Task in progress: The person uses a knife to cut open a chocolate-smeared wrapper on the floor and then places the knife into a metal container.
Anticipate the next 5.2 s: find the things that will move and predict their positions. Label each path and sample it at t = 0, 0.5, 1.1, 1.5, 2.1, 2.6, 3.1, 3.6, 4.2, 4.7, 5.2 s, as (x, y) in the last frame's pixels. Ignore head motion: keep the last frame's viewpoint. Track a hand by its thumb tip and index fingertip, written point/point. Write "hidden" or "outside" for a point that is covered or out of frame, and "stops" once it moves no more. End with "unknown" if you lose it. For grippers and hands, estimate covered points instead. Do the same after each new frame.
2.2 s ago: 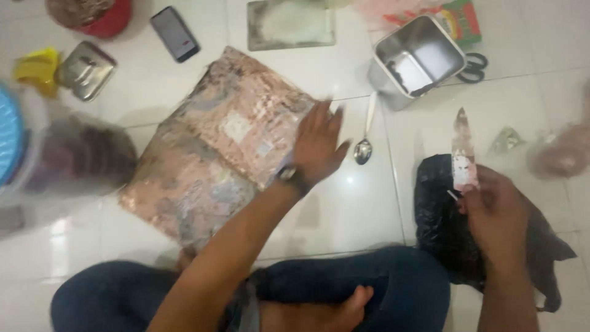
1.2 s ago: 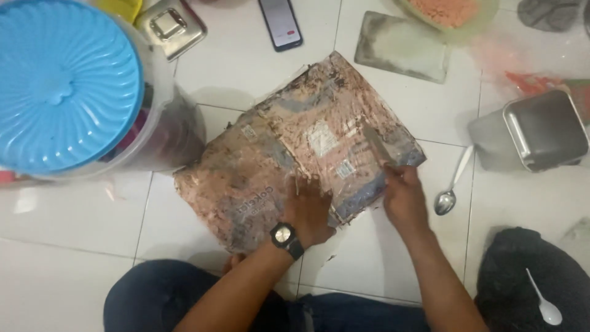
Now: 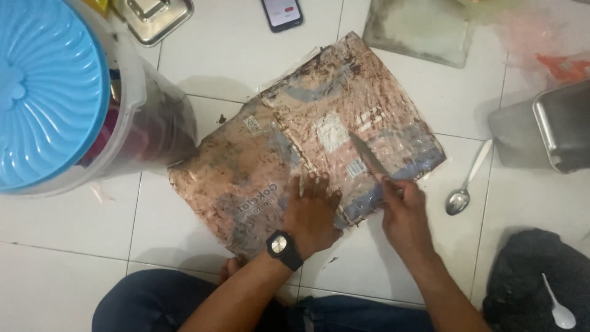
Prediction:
kitchen knife: (374, 163) (369, 155) (375, 135) (372, 137) (523, 217) (498, 185) (477, 157) (458, 134) (353, 139) (344, 115) (377, 95)
chocolate-smeared plastic wrapper: (304, 148) (303, 147) (303, 150) (304, 152) (292, 167) (274, 210) (272, 207) (294, 168) (300, 163) stops
left hand: (342, 234)/(339, 196) (341, 238)/(338, 197) (340, 240)/(340, 200) (345, 238)/(342, 198) (335, 233)/(349, 201) (314, 254)/(320, 220) (308, 224)/(310, 192) (311, 192)/(312, 162) (308, 194)/(304, 168) (312, 194)/(303, 169) (310, 198)/(304, 170)
right hand: (385, 198)/(381, 179) (382, 191)/(377, 170) (392, 156)/(395, 152) (389, 146)/(391, 157) (526, 284)/(533, 248) unknown

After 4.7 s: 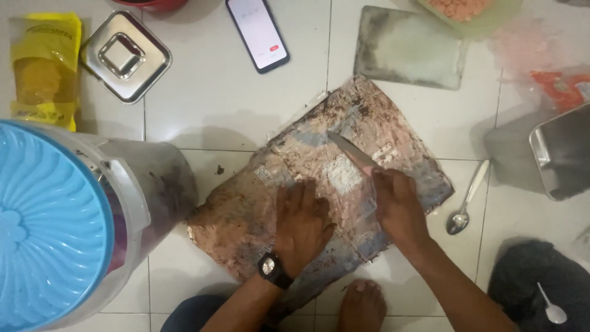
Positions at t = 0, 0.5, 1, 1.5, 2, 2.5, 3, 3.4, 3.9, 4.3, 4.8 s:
kitchen knife: (363, 160) (392, 132) (379, 143) (380, 138) (337, 154) (348, 136) (344, 144) (351, 136) (338, 147) (334, 155) (349, 137)
left hand: (332, 228)/(321, 205) (331, 234)/(323, 206) (333, 235)/(324, 205) (333, 235)/(324, 206) (325, 208)/(314, 183) (319, 209)/(302, 186) stops
right hand: (397, 160)/(390, 163) (404, 149)/(403, 159) (393, 167)/(391, 161) (387, 163)/(378, 159) (356, 176)/(355, 166) (360, 166)/(352, 147) (360, 175)/(351, 157) (365, 162)/(357, 144) (357, 174)/(349, 155) (352, 181)/(343, 157) (359, 153)/(358, 136)

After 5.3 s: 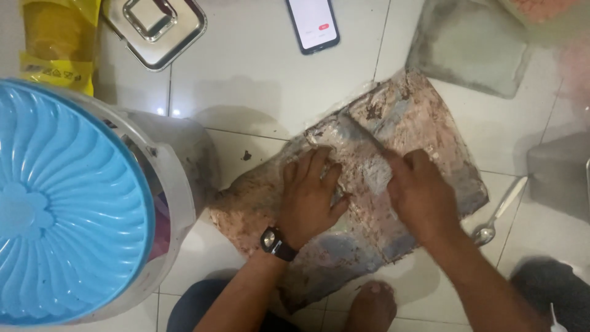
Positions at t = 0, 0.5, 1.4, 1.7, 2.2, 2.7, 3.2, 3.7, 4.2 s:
kitchen knife: (375, 145) (379, 139) (374, 138) (387, 130) (373, 137) (387, 131) (386, 132) (408, 120) (401, 126)
right hand: (393, 181)/(387, 153) (390, 173)/(382, 151) (382, 166)/(376, 149) (393, 158)/(387, 137) (385, 168)/(378, 145) (399, 159)/(389, 137) (395, 162)/(388, 141) (406, 154)/(402, 133) (412, 154)/(412, 136)

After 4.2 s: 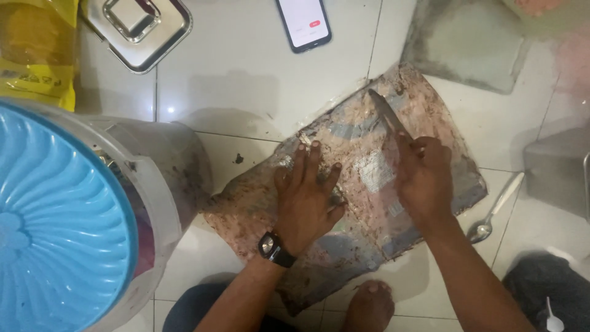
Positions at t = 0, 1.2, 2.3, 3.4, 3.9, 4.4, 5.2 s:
kitchen knife: (395, 125) (374, 133) (370, 115) (386, 90) (386, 130) (419, 116) (380, 140)
chocolate-smeared plastic wrapper: (344, 188) (330, 201) (332, 197) stops
left hand: (342, 208)/(337, 171) (329, 208)/(304, 193) (331, 209)/(315, 169) (333, 214)/(315, 172) stops
right hand: (407, 154)/(407, 135) (384, 163)/(376, 145) (382, 144)/(376, 123) (401, 117)/(392, 100) (396, 141)/(395, 168) (423, 139)/(425, 142) (388, 151)/(385, 172)

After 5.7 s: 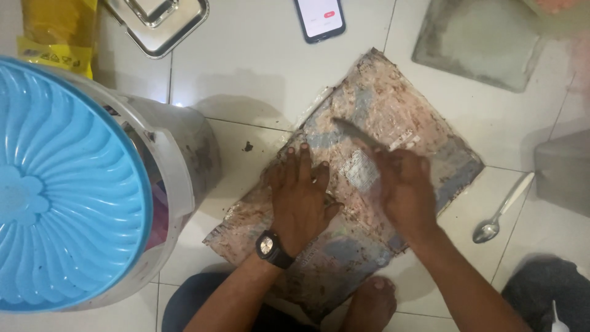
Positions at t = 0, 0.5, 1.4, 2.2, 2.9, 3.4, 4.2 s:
kitchen knife: (371, 142) (372, 136) (369, 110) (526, 212) outside outside (406, 180)
chocolate-smeared plastic wrapper: (341, 188) (342, 189) (343, 187) (353, 190) (354, 192) (354, 192) (342, 179)
left hand: (338, 207)/(324, 167) (338, 207)/(324, 168) (337, 209)/(324, 170) (390, 196)/(372, 164) outside outside (372, 258)/(367, 223)
right hand: (383, 170)/(372, 149) (386, 161)/(374, 143) (395, 122)/(372, 110) (539, 239)/(539, 223) outside outside (430, 194)/(405, 185)

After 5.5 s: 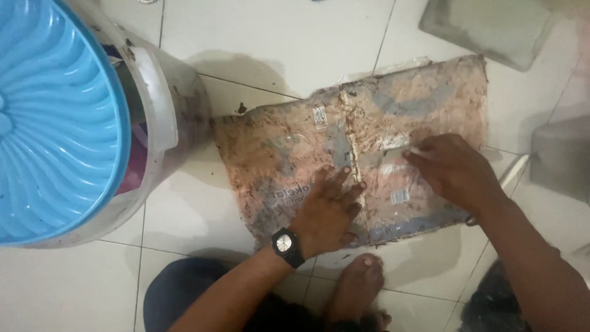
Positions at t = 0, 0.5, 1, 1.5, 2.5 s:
kitchen knife: (402, 154) (397, 166) (405, 164) (401, 153) (399, 149)
right hand: (426, 170)/(407, 155) (421, 180)/(404, 169) (427, 177)/(415, 165) (422, 168)/(411, 154) (424, 168)/(409, 153)

